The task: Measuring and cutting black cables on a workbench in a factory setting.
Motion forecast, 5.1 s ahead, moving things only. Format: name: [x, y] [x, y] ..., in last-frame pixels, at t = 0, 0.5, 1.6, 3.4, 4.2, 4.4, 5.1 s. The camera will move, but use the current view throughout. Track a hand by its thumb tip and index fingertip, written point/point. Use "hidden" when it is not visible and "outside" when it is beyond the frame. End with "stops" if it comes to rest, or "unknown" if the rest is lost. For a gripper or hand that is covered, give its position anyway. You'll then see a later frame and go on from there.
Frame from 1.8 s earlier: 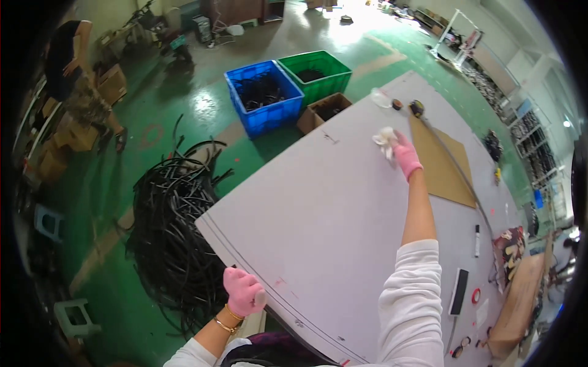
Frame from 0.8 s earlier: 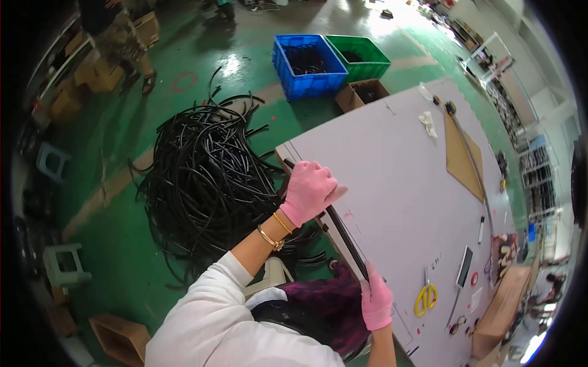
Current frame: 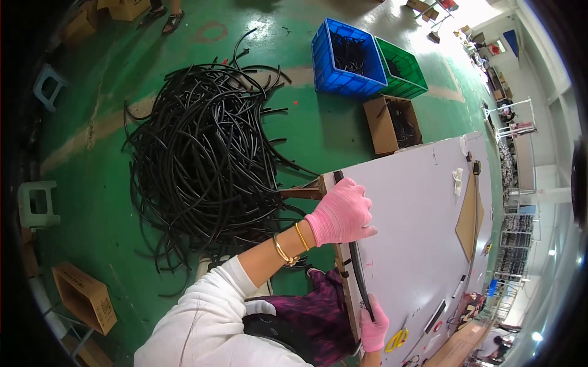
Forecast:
yellow-handled scissors: [398, 338] [398, 338] [398, 338] [398, 338] [398, 338] [398, 338] [407, 328]
long black cable sleeve: [356, 264] [364, 269] [360, 264] [351, 334] [361, 341] stops
left hand: [371, 229]/[352, 223] [372, 228]/[359, 226] [358, 216]/[364, 198] [377, 203]/[396, 187] [360, 366]/[365, 363] outside/[367, 363] outside
right hand: [363, 311]/[371, 294] [371, 309]/[377, 296] [370, 301]/[373, 287] outside outside/[360, 366] outside [398, 335]/[404, 331]

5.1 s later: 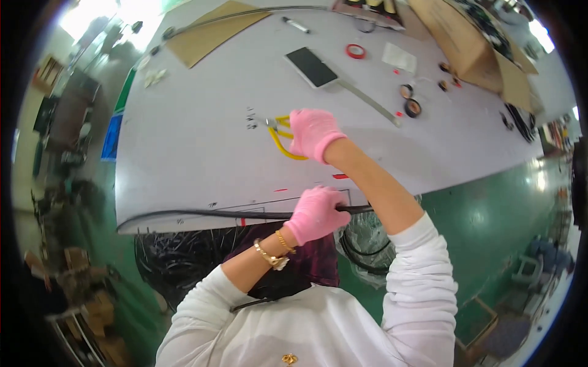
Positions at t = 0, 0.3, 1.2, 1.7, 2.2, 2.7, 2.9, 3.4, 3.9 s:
yellow-handled scissors: [280, 131] [398, 264] [332, 275] [329, 277] [333, 282] [343, 258] [287, 259] [261, 247] [234, 178]
long black cable sleeve: [246, 215] [246, 220] [317, 242] [319, 243] [358, 228] [321, 270] [250, 266] [167, 241] [179, 193]
left hand: [342, 214]/[339, 207] [324, 221]/[323, 216] [325, 250]/[322, 244] [324, 250]/[322, 242] [323, 256]/[348, 252] [185, 303]/[184, 274] [213, 286]/[205, 256] [110, 229]/[116, 221] [150, 197]/[146, 196]
right hand: [298, 141]/[302, 127] [371, 258]/[381, 258] [310, 285]/[319, 272] [317, 276]/[317, 280] [317, 292]/[323, 292] [322, 261]/[335, 257] [279, 257]/[285, 253] [267, 251]/[266, 241] [249, 183]/[245, 170]

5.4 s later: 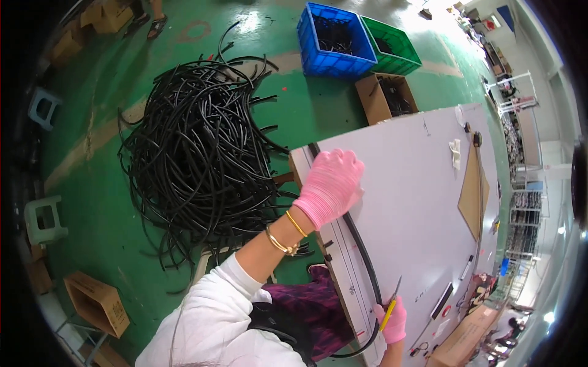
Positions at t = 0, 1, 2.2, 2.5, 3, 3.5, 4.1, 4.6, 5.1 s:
yellow-handled scissors: [390, 306] outside [373, 351] [373, 349] [375, 347] [373, 352] outside outside outside
long black cable sleeve: [360, 246] [343, 323] [347, 313] [356, 317] [367, 326] [371, 332] [364, 364] [361, 366] outside
left hand: [359, 189]/[351, 176] [319, 132]/[336, 111] [320, 118]/[335, 100] [375, 261]/[395, 251] [366, 353]/[374, 347] [369, 360]/[372, 353] outside/[360, 365] outside outside
right hand: [375, 307]/[387, 304] outside [371, 358]/[372, 359] [370, 357]/[371, 357] [373, 353]/[371, 354] [372, 358]/[373, 356] outside outside/[317, 364] [321, 365]/[316, 364]

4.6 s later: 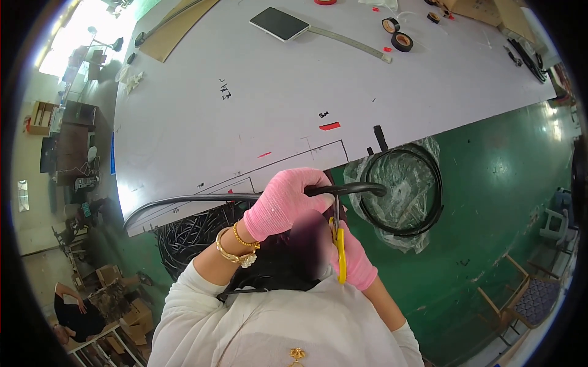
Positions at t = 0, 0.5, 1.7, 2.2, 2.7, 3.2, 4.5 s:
yellow-handled scissors: [339, 240] [340, 238] [283, 239] [243, 189] [260, 169] [248, 170] [250, 158]
long black cable sleeve: [319, 190] [319, 193] [244, 240] [162, 211] [177, 191] [174, 193] [178, 199]
left hand: [326, 199]/[325, 195] [326, 201]/[324, 196] [204, 277]/[199, 252] [128, 222]/[135, 218] [145, 196]/[149, 206] [140, 198]/[147, 208] [143, 201]/[132, 196]
right hand: [317, 247]/[323, 239] [320, 238]/[325, 239] [276, 247]/[272, 242] [243, 199]/[236, 187] [256, 178]/[254, 166] [249, 185]/[250, 173] [254, 181]/[251, 163]

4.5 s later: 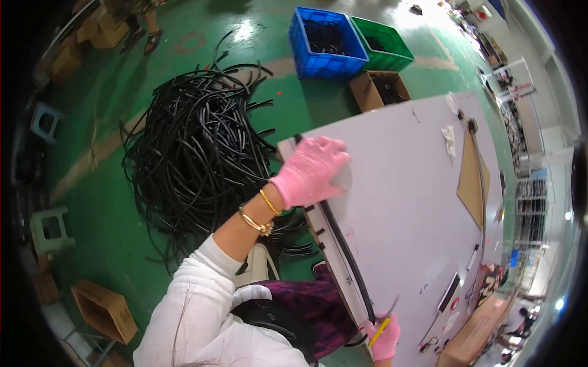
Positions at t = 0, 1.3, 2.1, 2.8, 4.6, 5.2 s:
yellow-handled scissors: [384, 323] [361, 326] [382, 357] [379, 349] outside outside
long black cable sleeve: [343, 246] [337, 251] [356, 313] [353, 310] [371, 356] [364, 362]
left hand: [340, 186]/[346, 158] [328, 176]/[344, 155] [308, 136]/[327, 120] [308, 128]/[326, 114] [368, 360]/[368, 356] outside/[361, 363]
right hand: [364, 322]/[378, 319] [351, 325]/[360, 320] [375, 361]/[379, 362] [378, 353]/[380, 356] outside [324, 363]/[324, 361]

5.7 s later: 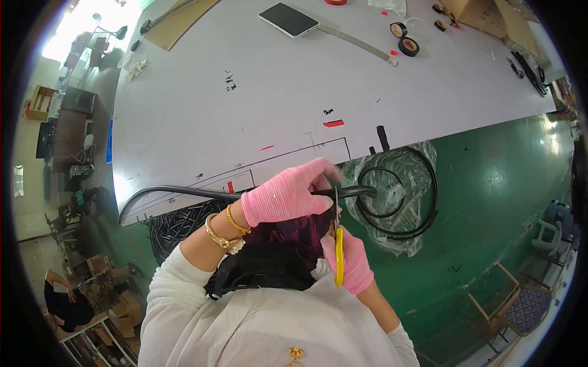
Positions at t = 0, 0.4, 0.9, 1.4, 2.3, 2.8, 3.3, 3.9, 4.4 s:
yellow-handled scissors: [338, 240] [360, 253] [304, 233] [261, 202] [241, 133] [198, 170] [184, 169] stops
long black cable sleeve: [322, 194] [354, 205] [261, 230] [156, 216] [160, 164] [162, 186] stops
left hand: [324, 198]/[333, 185] [319, 215]/[352, 207] [170, 266]/[164, 244] [112, 223]/[116, 221] [135, 186]/[138, 195] stops
right hand: [321, 238]/[329, 241] [353, 251]/[355, 248] [282, 238]/[293, 235] [254, 207]/[255, 195] [241, 164]/[249, 143] [201, 178]/[196, 171] [185, 181]/[190, 170] [186, 178]/[184, 172] [188, 177]/[184, 172]

